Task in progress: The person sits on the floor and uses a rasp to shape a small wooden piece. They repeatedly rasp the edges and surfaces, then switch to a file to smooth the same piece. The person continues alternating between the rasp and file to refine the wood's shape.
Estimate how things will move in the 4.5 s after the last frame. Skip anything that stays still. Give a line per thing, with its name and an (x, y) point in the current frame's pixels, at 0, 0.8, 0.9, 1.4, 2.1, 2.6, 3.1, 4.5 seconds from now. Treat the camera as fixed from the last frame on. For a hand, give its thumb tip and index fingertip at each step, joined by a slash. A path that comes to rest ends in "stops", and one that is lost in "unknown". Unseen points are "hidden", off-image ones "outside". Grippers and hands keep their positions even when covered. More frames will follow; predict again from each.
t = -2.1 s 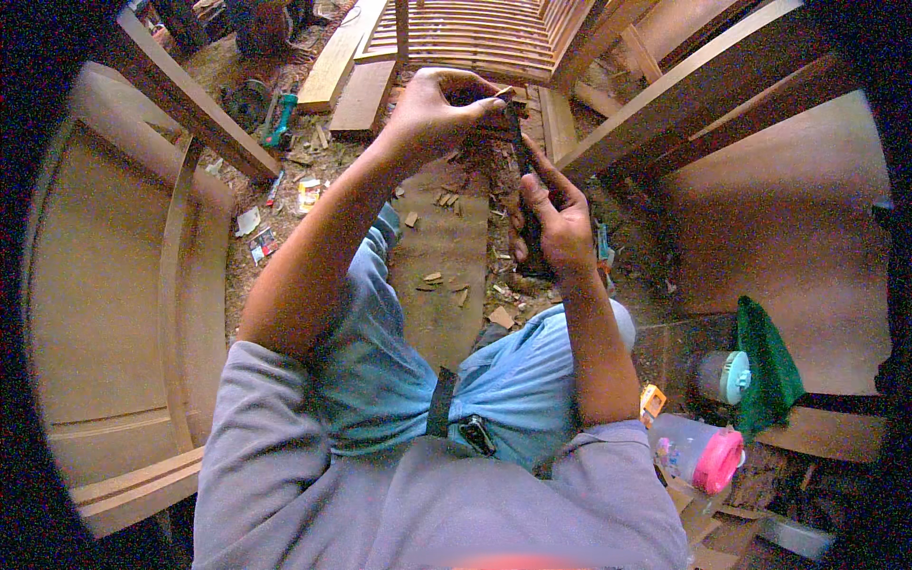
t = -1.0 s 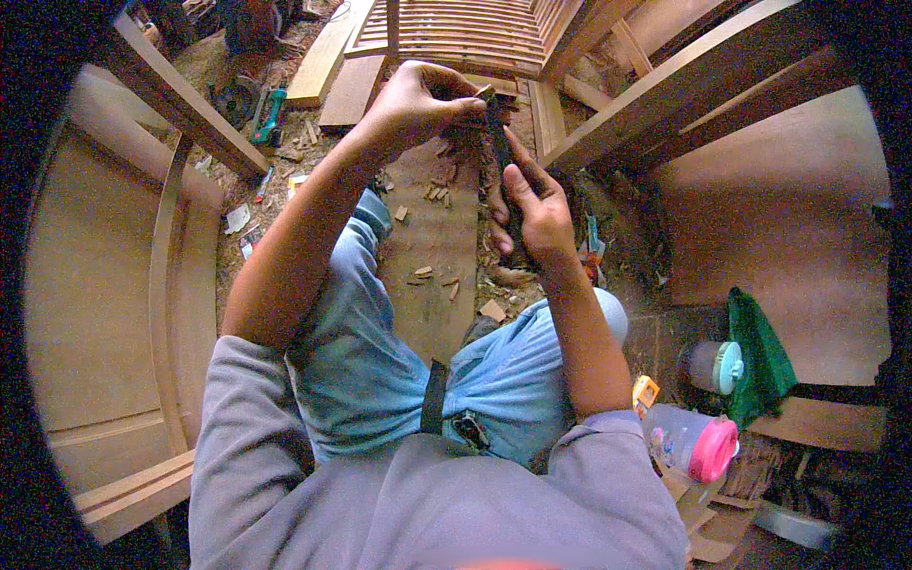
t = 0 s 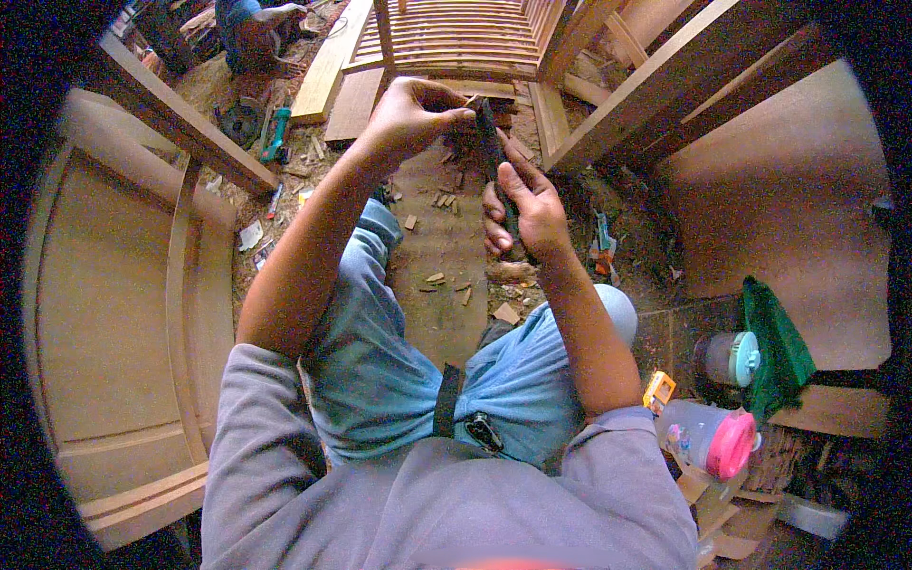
dark metal chisel with frayed wooden handle: (502, 180) (532, 169) (525, 168) (511, 172) (516, 167) (513, 171) (498, 168) (535, 161)
small wooden piece: (470, 103) (508, 84) (503, 82) (481, 96) (484, 96) (482, 97) (472, 99) (481, 91)
left hand: (476, 118)/(467, 110) (504, 88)/(508, 94) (501, 85)/(505, 92) (483, 104)/(479, 100) (484, 105)/(477, 103) (481, 108)/(478, 101) (472, 111)/(468, 106) (487, 104)/(484, 89)
right hand: (496, 175)/(495, 138) (525, 164)/(528, 122) (521, 170)/(525, 128) (500, 179)/(495, 149) (505, 173)/(503, 138) (504, 173)/(503, 135) (493, 174)/(490, 139) (523, 169)/(537, 127)

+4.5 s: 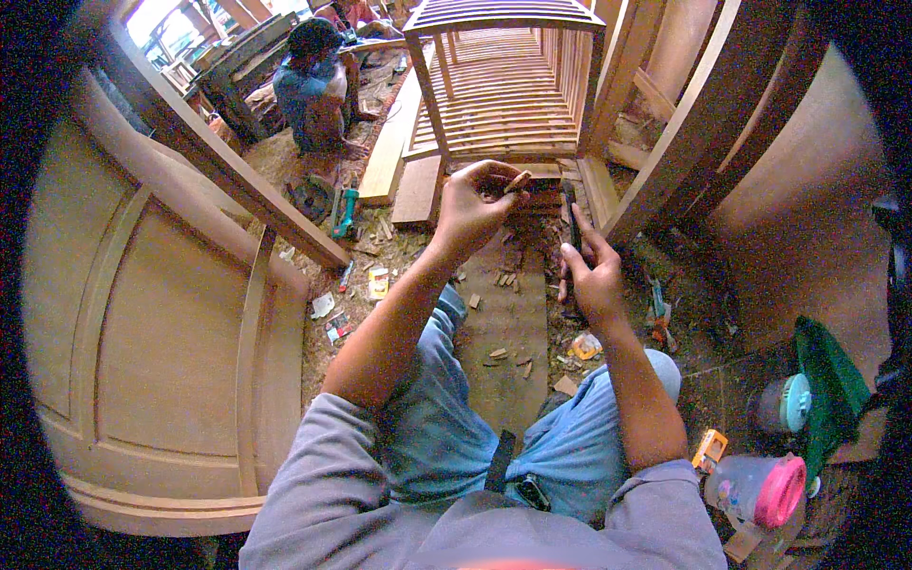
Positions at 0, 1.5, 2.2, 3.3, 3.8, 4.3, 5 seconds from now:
dark metal chisel with frayed wooden handle: (574, 239) (551, 249) (549, 250) (553, 252) (561, 239) (551, 242) (554, 242)
small wooden piece: (519, 181) (526, 181) (521, 186) (520, 185) (539, 179) (531, 181) (510, 176)
left hand: (524, 192)/(521, 178) (526, 191)/(523, 189) (517, 192)/(515, 191) (517, 194)/(514, 190) (533, 187)/(529, 181) (526, 192)/(518, 185) (508, 182)/(504, 180)
right hand: (564, 247)/(573, 206) (543, 253)/(543, 214) (539, 247)/(537, 216) (546, 249)/(541, 218) (555, 240)/(557, 209) (544, 242)/(541, 218) (549, 249)/(544, 219)

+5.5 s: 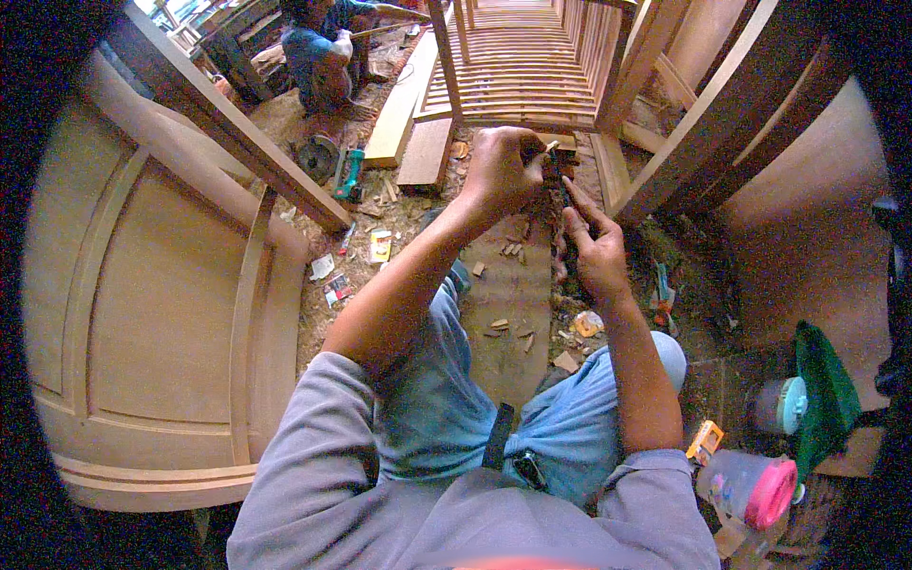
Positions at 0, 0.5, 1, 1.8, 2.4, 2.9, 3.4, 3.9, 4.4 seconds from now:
dark metal chisel with frayed wooden handle: (567, 208) (669, 211) (584, 206) (677, 219) (602, 216) (581, 215) (575, 223) (588, 184) (696, 306)
small wooden piece: (550, 148) (580, 176) (545, 133) (555, 174) (523, 180) (502, 179) (490, 209) (491, 196) (647, 297)
left hand: (543, 159)/(540, 155) (577, 180)/(568, 172) (543, 143)/(538, 139) (553, 187)/(551, 179) (520, 188)/(520, 172) (499, 186)/(503, 175) (490, 217)/(490, 206) (494, 202)/(493, 194) (647, 303)/(640, 286)
right hand: (563, 216)/(563, 187) (673, 182)/(679, 169) (574, 210)/(571, 180) (685, 200)/(700, 186) (584, 221)/(596, 197) (561, 226)/(575, 200) (571, 216)/(576, 185) (594, 201)/(585, 155) (703, 285)/(707, 279)

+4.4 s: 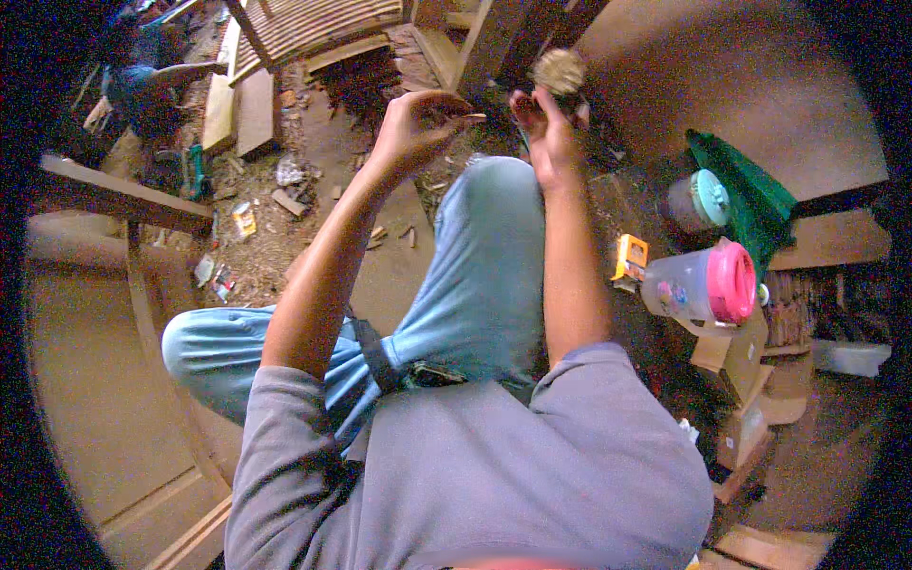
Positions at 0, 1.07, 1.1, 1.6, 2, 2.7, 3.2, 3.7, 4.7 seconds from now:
dark metal chisel with frayed wooden handle: (544, 114) (576, 185) (574, 186) (584, 185) (575, 187) (578, 190) (575, 189) (572, 185) (571, 183)
left hand: (476, 121)/(464, 111) (546, 192)/(546, 185) stops
right hand: (540, 89)/(545, 84) (582, 144)/(584, 160) (576, 144)/(582, 158) (600, 144)/(604, 172) (586, 143)/(592, 171) (582, 143)/(590, 174) (580, 142)/(589, 171) (577, 138)/(586, 169) (565, 141)/(580, 165)

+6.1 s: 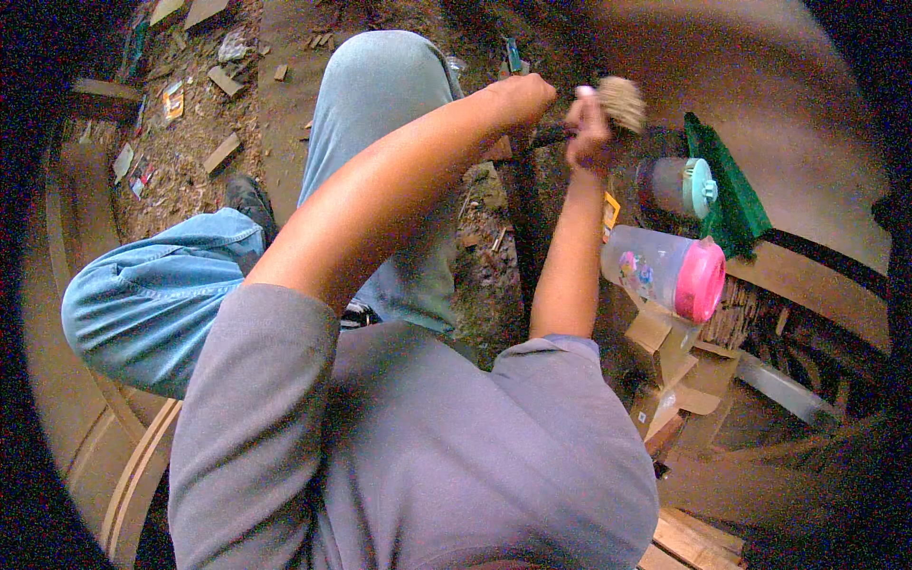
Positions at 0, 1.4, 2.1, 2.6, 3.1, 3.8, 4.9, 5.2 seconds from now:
dark metal chisel with frayed wooden handle: (569, 131) (578, 129) (567, 131) (590, 127) (588, 130) (577, 133) (577, 137) (595, 152)
left hand: (526, 117)/(535, 109) (533, 113)/(540, 108) (531, 116)/(539, 109) (538, 109)/(539, 108) (527, 116)/(536, 110) (529, 116)/(537, 109) (535, 117)/(545, 108) (587, 98)/(585, 69)
right hand: (583, 85)/(586, 114) (592, 87)/(587, 111) (588, 91)/(588, 112) (613, 88)/(608, 118) (610, 91)/(608, 123) (594, 93)/(598, 122) (586, 92)/(581, 115) (605, 143)/(612, 140)

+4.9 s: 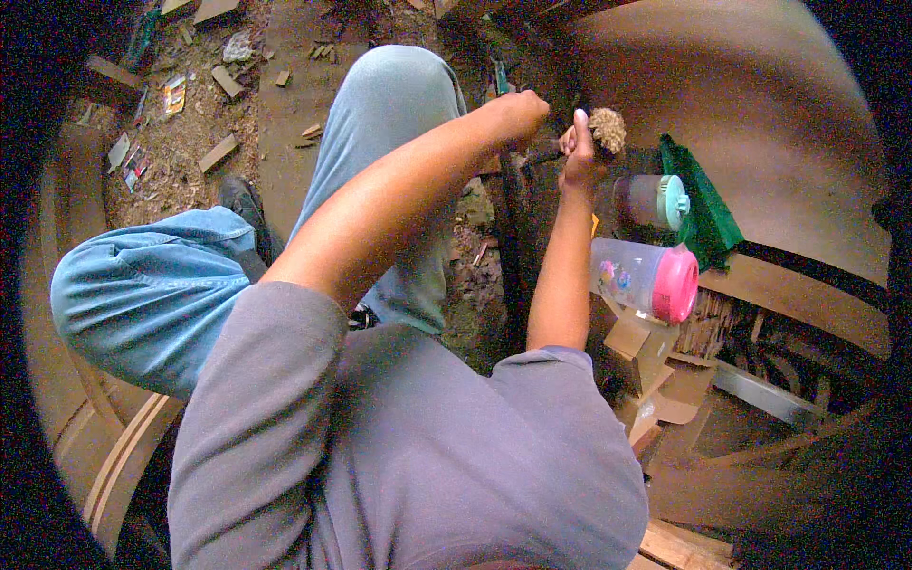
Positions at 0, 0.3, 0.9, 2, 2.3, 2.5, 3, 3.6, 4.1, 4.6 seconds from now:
dark metal chisel with frayed wooden handle: (561, 150) (576, 164) (606, 128) outside outside outside outside outside (316, 3) (302, 13)
small wooden piece: hidden (587, 112) outside outside outside outside (261, 10) outside outside outside
left hand: (522, 132)/(531, 124) (575, 112)/(573, 87) outside outside outside outside (252, 18)/(246, 17) outside outside outside
right hand: (571, 108)/(565, 129) (586, 156)/(592, 153) (653, 132)/(624, 112) outside outside (297, 5)/outside outside (306, 1)/outside (307, 12)/outside (297, 10)/outside

